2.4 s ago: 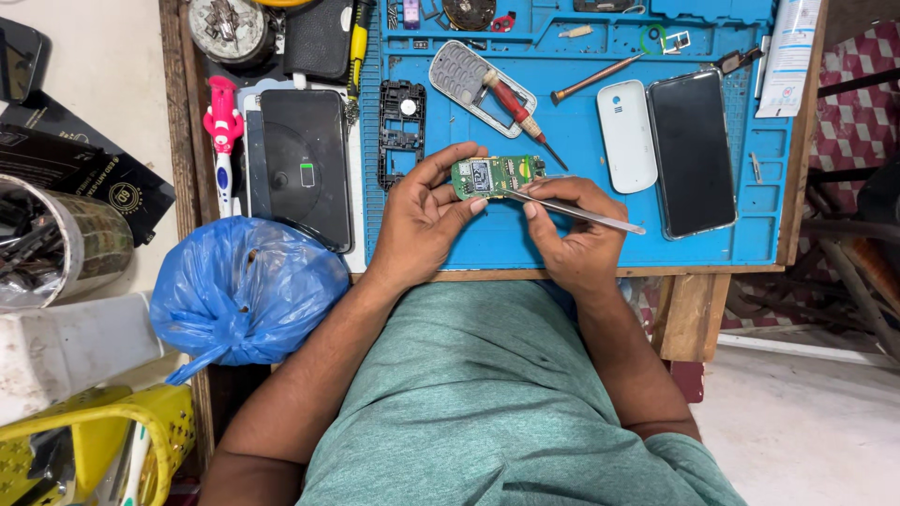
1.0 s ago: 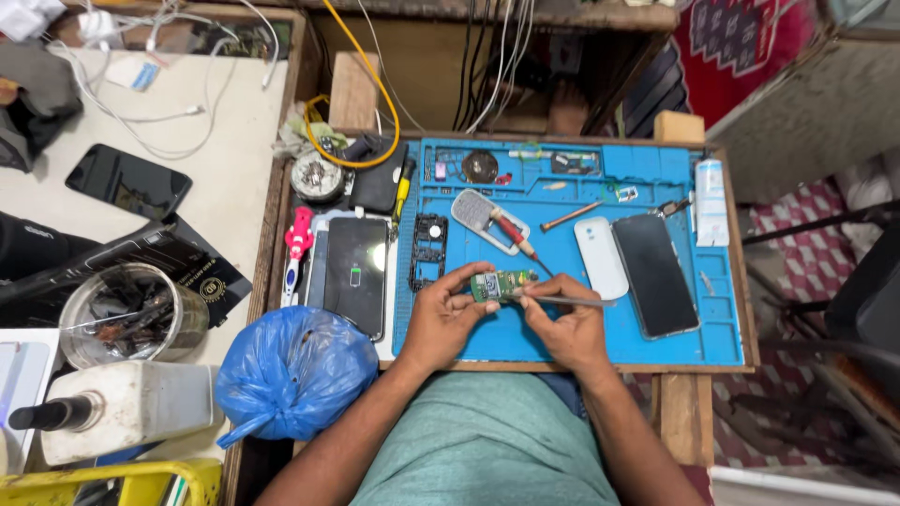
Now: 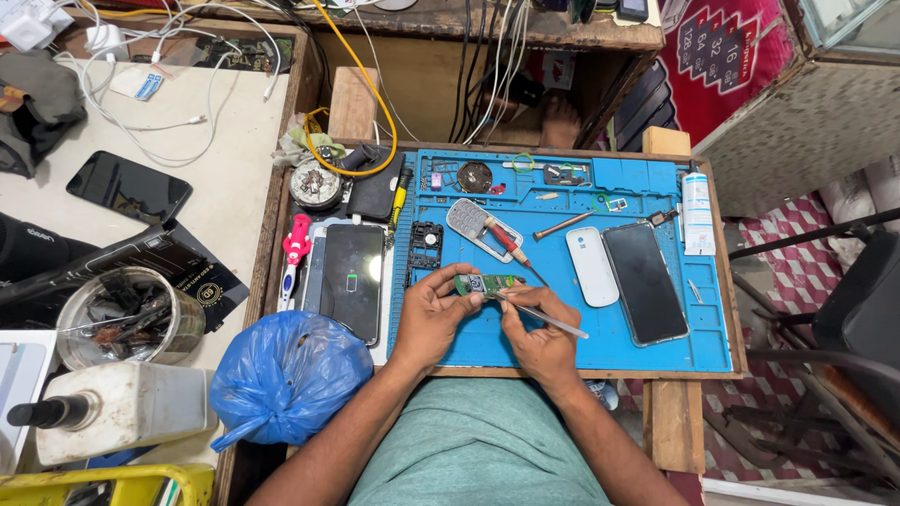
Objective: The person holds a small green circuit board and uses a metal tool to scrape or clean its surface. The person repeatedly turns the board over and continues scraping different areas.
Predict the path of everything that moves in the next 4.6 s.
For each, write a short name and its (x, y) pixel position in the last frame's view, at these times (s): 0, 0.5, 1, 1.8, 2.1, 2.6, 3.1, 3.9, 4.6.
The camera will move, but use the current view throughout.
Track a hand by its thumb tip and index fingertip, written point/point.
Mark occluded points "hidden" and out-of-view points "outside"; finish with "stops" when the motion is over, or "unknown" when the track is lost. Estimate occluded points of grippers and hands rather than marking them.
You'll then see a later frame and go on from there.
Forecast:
metal tweezers: (543, 316) (553, 302) (545, 323) (552, 312) (549, 311) (544, 327) (518, 340) (546, 326) (522, 341)
left hand: (478, 297)/(476, 268) (483, 302)/(479, 269) (480, 299)/(473, 274) (485, 309)/(477, 271) (486, 310)/(478, 271) (484, 310)/(475, 282) (483, 309)/(473, 283) (487, 315)/(474, 285) (485, 314)/(472, 292)

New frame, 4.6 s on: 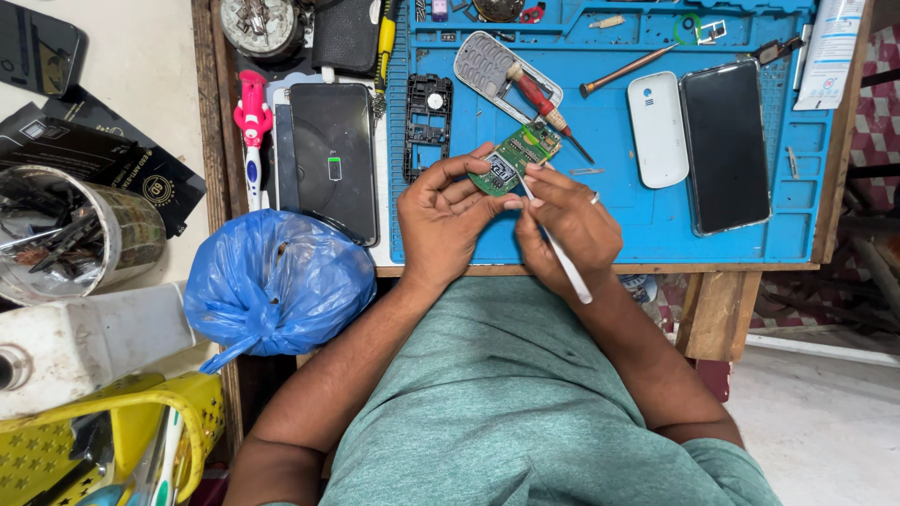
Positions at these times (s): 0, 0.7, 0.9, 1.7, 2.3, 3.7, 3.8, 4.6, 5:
small green circuit board: (516, 157) (513, 159) (512, 159) (513, 162) (501, 162) (495, 200) (494, 198) (484, 175) (481, 171)
metal tweezers: (554, 239) (534, 247) (533, 252) (535, 277) (553, 261) (569, 243) (571, 245) (563, 247) (561, 248)
left hand: (504, 197)/(488, 166) (500, 194)/(484, 165) (498, 195)/(479, 164) (489, 195)/(471, 158) (489, 196)/(474, 147) (451, 165)/(467, 124) (452, 163)/(465, 123) (486, 192)/(449, 102) (491, 195)/(449, 98)
right hand: (520, 199)/(535, 205) (515, 201)/(524, 212) (516, 203)/(526, 221) (503, 215)/(510, 227) (511, 212)/(528, 219) (542, 198)/(549, 182) (544, 203)/(549, 182) (514, 221)/(523, 199) (509, 220)/(519, 199)

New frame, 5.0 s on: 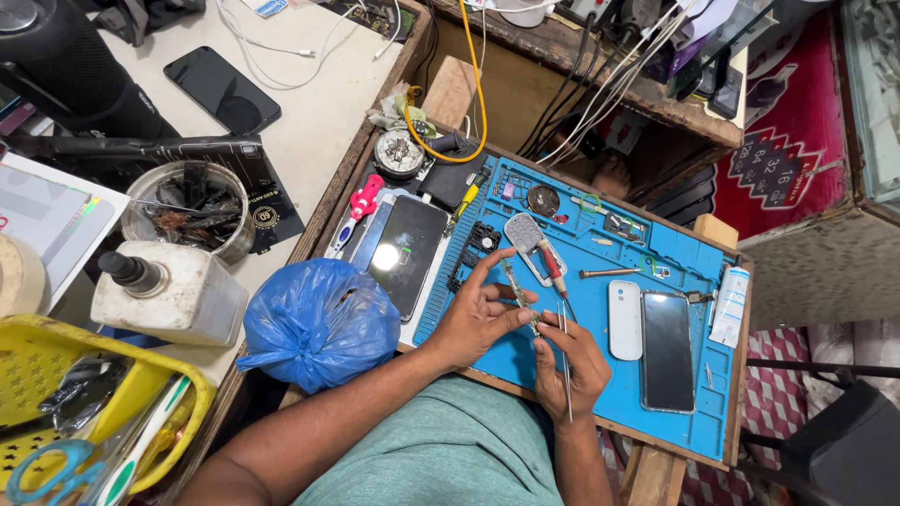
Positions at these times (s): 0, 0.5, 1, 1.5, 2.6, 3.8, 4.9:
right hand: (533, 336)/(543, 324) (572, 340)/(581, 313) (559, 333)/(569, 315) (565, 334)/(576, 318) (556, 337)/(561, 318) (549, 335)/(552, 320) (550, 332)/(555, 318)

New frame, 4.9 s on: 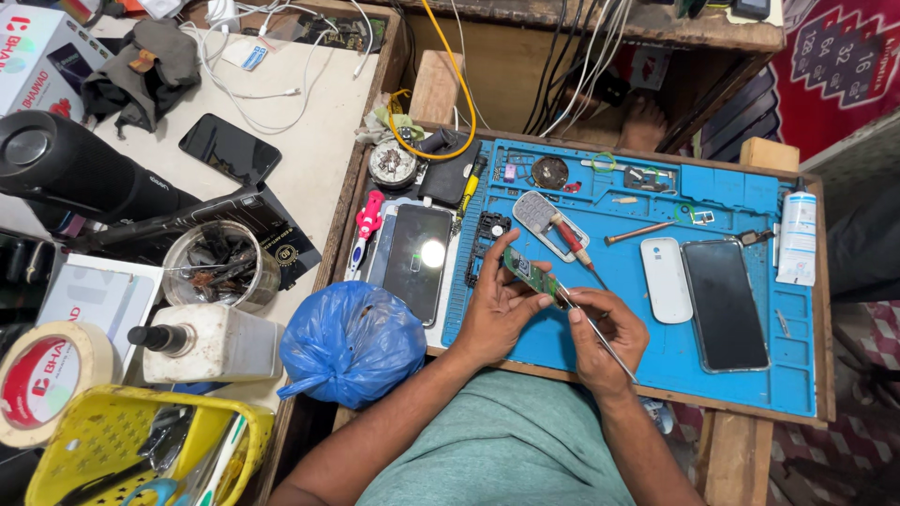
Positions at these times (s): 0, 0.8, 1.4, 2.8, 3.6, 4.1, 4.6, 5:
small green circuit board: (539, 278) (540, 283) (539, 282) (528, 281) (530, 284) (527, 287) stops
metal tweezers: (600, 337) (598, 336) (597, 336) (585, 341) (572, 341) (575, 336) (577, 339) (563, 349)
left hand: (545, 302)/(515, 234) (549, 307)/(524, 235) (544, 298)/(517, 235) (511, 283)/(505, 240) (512, 287)/(512, 245) (507, 284)/(515, 253) (511, 293)/(517, 266) (514, 295)/(512, 268)
right hand: (572, 312)/(574, 298) (569, 310)/(572, 295) (571, 312)/(573, 297) (558, 319)/(563, 306) (546, 319)/(549, 304) (542, 319)/(547, 309) (545, 323)/(546, 313) (534, 328)/(534, 319)

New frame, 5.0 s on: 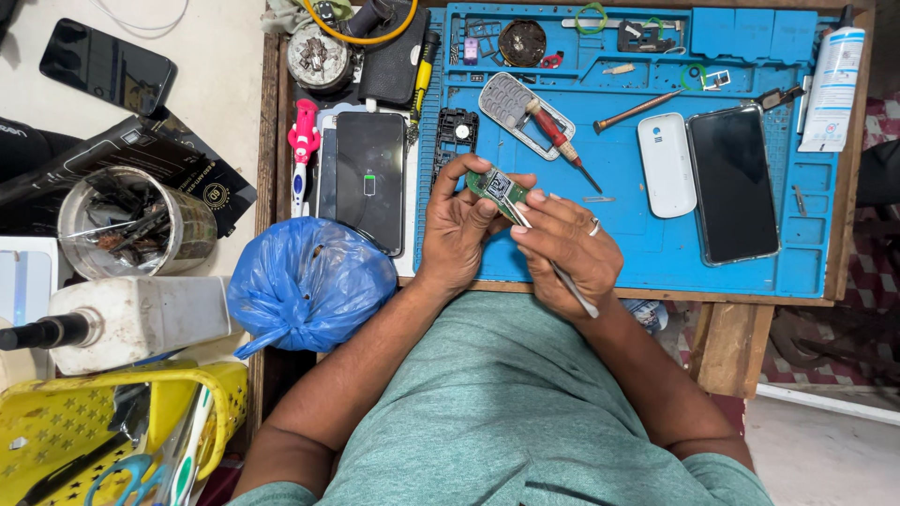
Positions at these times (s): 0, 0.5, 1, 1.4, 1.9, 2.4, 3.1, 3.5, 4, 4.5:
small green circuit board: (501, 190) (500, 189) (502, 183) (517, 185) (517, 184) (519, 191) (533, 189) (528, 191) (518, 196) (517, 196)
metal tweezers: (553, 263) (528, 264) (556, 258) (556, 268) (566, 265) (578, 270) (598, 264) (591, 268) (569, 274) (578, 265)
left hand: (490, 201)/(487, 164) (488, 205)/(487, 165) (494, 202)/(483, 142) (509, 211)/(484, 165) (512, 210)/(483, 177) (517, 219)/(485, 181) (524, 232)/(495, 194) (522, 230)/(490, 195) (517, 231)/(488, 199) (515, 235)/(490, 199)
right hand: (517, 240)/(516, 229) (508, 239)/(501, 231) (526, 233)/(526, 221) (528, 230)/(527, 220) (537, 228)/(533, 215) (545, 233)/(546, 218) (556, 236)/(571, 232) (552, 236)/(563, 233) (535, 240)/(543, 237) (543, 240)/(550, 235)

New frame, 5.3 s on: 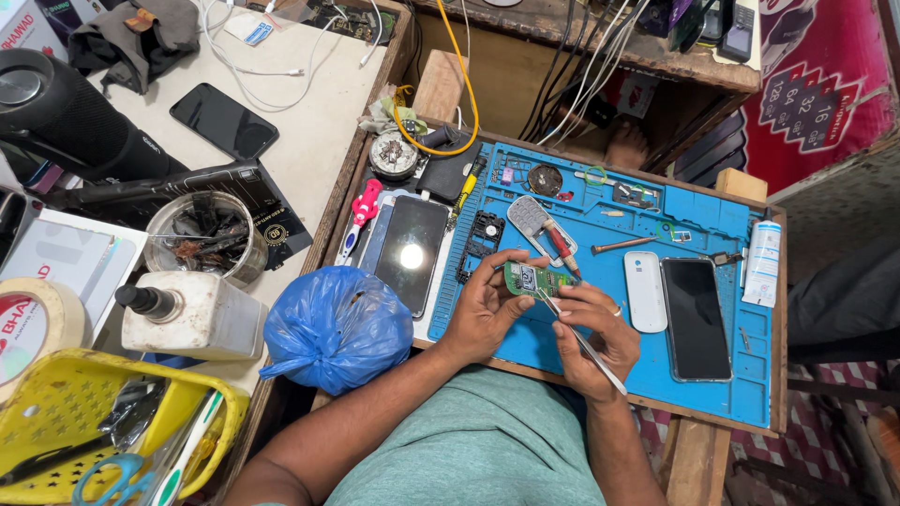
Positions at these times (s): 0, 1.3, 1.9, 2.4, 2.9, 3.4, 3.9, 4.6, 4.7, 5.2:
small green circuit board: (539, 281) (534, 290) (533, 286) (534, 290) (535, 288) (540, 293) (544, 290) (530, 270) (527, 272) (520, 281)
metal tweezers: (582, 342) (590, 326) (588, 326) (594, 327) (598, 328) (601, 331) (591, 323) (565, 338) (571, 330) (562, 346)
left hand: (532, 301)/(527, 254) (535, 291)/(517, 243) (537, 295)/(517, 235) (539, 300)/(521, 238) (540, 303)/(524, 241) (541, 304)/(527, 248) (543, 303)/(530, 248) (523, 284)/(515, 250) (521, 283)/(511, 251) (521, 295)/(501, 268)
right hand: (554, 321)/(565, 315) (567, 307)/(577, 294) (564, 307)/(572, 292) (567, 308)/(573, 295) (573, 310)/(576, 298) (580, 315)/(575, 301) (568, 306)/(565, 296) (546, 311)/(545, 300) (548, 309)/(548, 294) (539, 315)/(532, 304)

